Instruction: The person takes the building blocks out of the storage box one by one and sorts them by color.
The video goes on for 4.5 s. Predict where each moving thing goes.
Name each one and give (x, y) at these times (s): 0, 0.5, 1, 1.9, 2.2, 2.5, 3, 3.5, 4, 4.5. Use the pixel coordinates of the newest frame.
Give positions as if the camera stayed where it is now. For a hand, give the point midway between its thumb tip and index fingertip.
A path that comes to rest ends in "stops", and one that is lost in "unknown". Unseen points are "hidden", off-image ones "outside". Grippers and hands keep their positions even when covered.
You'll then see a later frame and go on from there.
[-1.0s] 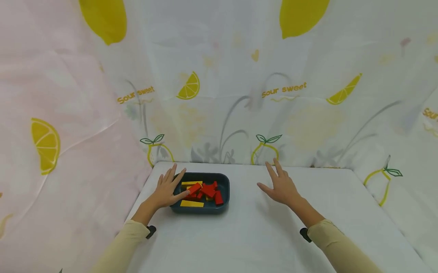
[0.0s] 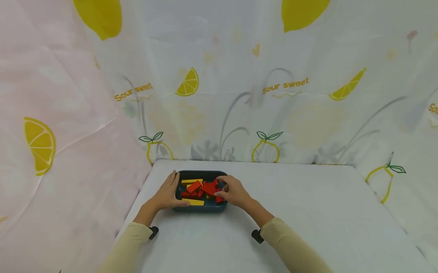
red rectangular block: (209, 188) (209, 188) (207, 188) (206, 188) (206, 188) (206, 188) (209, 184) (223, 173) (237, 172) (240, 181)
right hand: (211, 187) (204, 187) (202, 192) (203, 192) (202, 191) (201, 189) (202, 186) (217, 175) (231, 175) (235, 183)

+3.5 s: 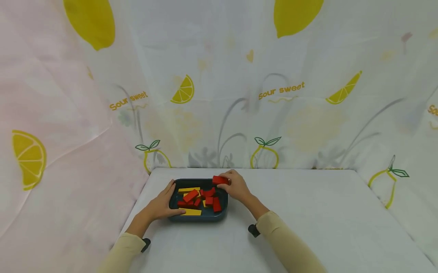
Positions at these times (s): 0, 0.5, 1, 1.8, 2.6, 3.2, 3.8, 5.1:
red rectangular block: (220, 180) (235, 179) (238, 187) stops
right hand: (214, 182) (229, 181) (233, 190) stops

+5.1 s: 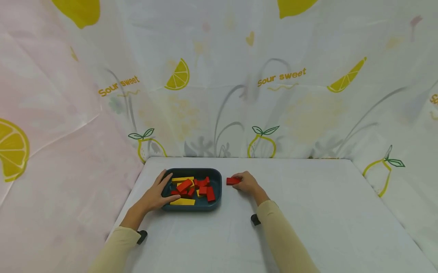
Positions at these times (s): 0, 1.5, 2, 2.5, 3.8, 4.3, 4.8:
right hand: (229, 183) (236, 168) (205, 167) (186, 180) (178, 187) (178, 189) (179, 191)

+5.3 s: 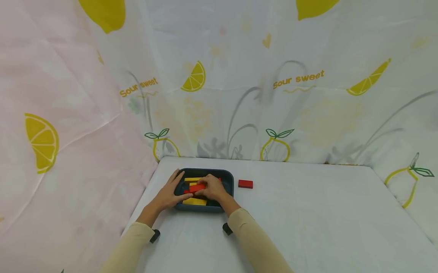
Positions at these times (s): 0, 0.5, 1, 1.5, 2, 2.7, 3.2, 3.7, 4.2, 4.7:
red rectangular block: (197, 187) (196, 185) (197, 185) (200, 180) (205, 180) (228, 172) (253, 171) (263, 178) (265, 182) (263, 185)
right hand: (192, 190) (192, 188) (192, 187) (194, 183) (199, 183) (223, 176) (249, 175) (260, 182) (261, 185) (259, 188)

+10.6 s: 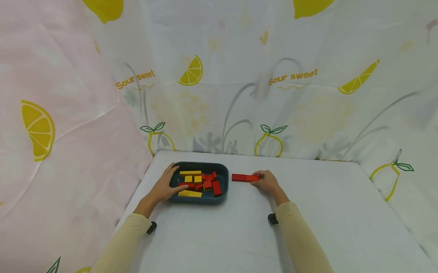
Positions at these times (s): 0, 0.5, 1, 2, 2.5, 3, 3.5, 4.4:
right hand: (249, 180) (249, 180) (249, 180) (249, 180) (248, 179) (251, 174) (235, 158) (197, 177)

